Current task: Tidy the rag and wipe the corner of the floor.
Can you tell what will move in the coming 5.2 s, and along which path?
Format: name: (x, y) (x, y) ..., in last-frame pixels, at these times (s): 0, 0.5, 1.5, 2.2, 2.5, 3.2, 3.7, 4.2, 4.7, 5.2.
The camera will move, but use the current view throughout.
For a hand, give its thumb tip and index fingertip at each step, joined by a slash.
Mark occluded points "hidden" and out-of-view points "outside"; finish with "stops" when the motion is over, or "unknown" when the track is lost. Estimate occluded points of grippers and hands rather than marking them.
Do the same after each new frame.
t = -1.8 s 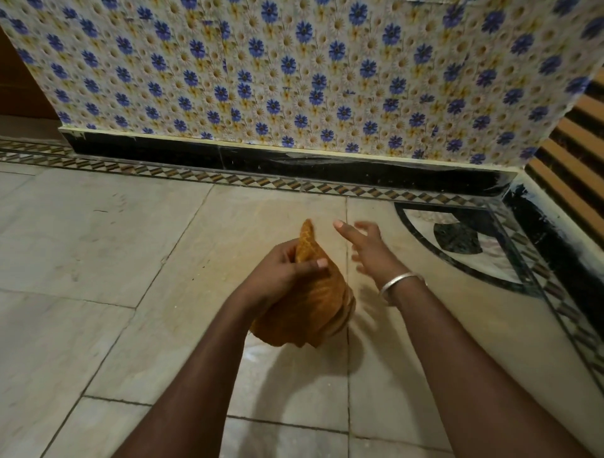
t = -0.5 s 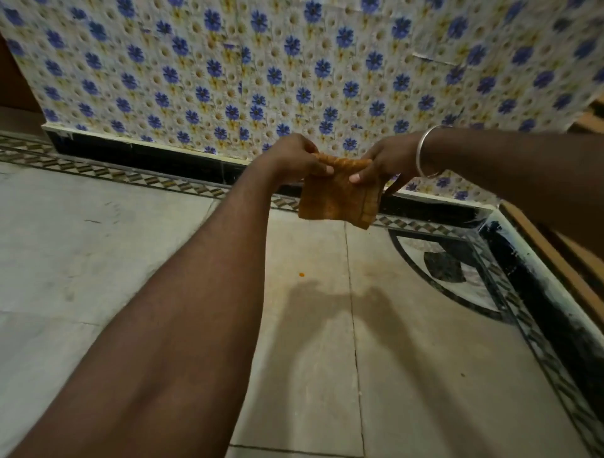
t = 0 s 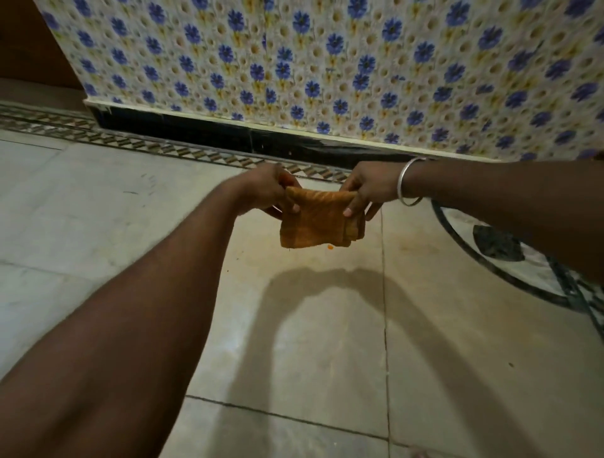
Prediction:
orange patterned rag: (321, 218) (335, 217) (325, 245) (318, 227) (277, 247) (415, 244) (423, 220) (392, 205) (396, 223) (460, 304)
left hand: (293, 209)/(301, 195) (309, 226)/(320, 218) (356, 252)/(341, 228) (345, 233)/(330, 210) (299, 249)/(283, 231) (406, 204)/(420, 221) (411, 194)/(386, 183) (407, 212)/(392, 197) (419, 236)/(403, 212) (500, 323)/(474, 309)
right hand: (344, 212)/(339, 209) (361, 234)/(347, 226) (365, 259)/(370, 237) (365, 260)/(370, 236) (364, 258)/(369, 236) (474, 219)/(475, 213) (450, 240)/(457, 224) (443, 242)/(452, 230) (452, 238)/(453, 232) (477, 221)/(473, 216)

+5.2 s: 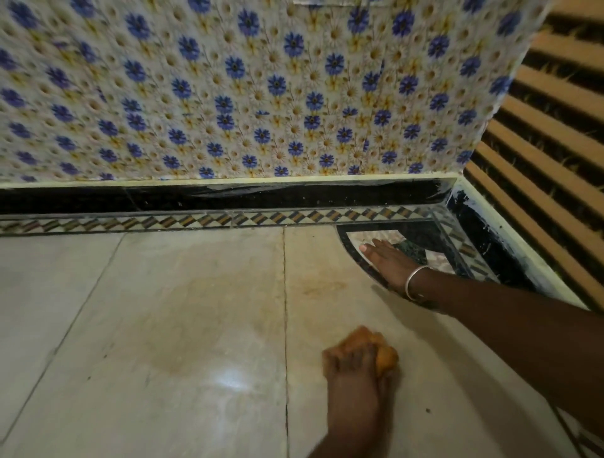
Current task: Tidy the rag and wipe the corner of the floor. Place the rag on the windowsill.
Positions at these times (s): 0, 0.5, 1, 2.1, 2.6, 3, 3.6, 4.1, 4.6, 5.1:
orange patterned rag: (361, 352) (289, 232) (187, 52) (219, 98) (219, 154) (209, 146) (205, 95) (214, 93) (201, 95) (204, 87)
left hand: (399, 371)/(381, 352) (241, 194)/(284, 204) outside/(184, 11) outside/(206, 1) (196, 81)/(206, 94) (175, 115)/(184, 98) (147, 38)/(160, 27) (173, 69)/(184, 66) (153, 33)/(138, 34) (184, 76)/(186, 48)
right hand: (365, 251)/(366, 243) (325, 192)/(311, 221) (190, 30)/outside outside (229, 52)/(215, 118) (212, 125)/(236, 100) (231, 65)/(213, 56) (256, 42)/(221, 32) (240, 57)/(252, 33) (210, 77)/(213, 56)

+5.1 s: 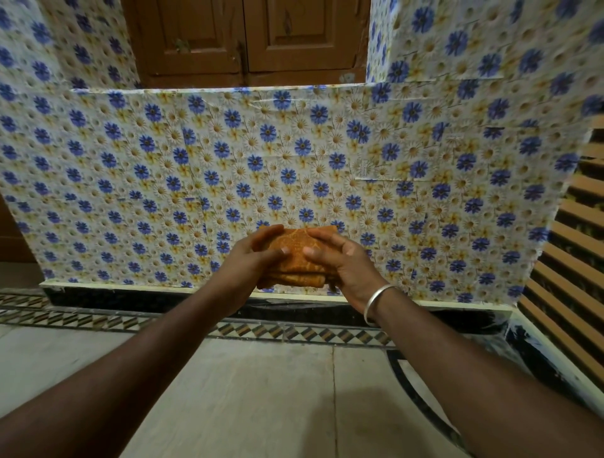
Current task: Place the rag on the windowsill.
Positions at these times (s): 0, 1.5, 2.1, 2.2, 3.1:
orange patterned rag: (298, 255) outside outside outside (314, 74)
left hand: (287, 249)/(288, 227) outside outside outside (294, 75)/(296, 75)
right hand: (306, 252)/(307, 234) outside outside outside (331, 71)/(331, 68)

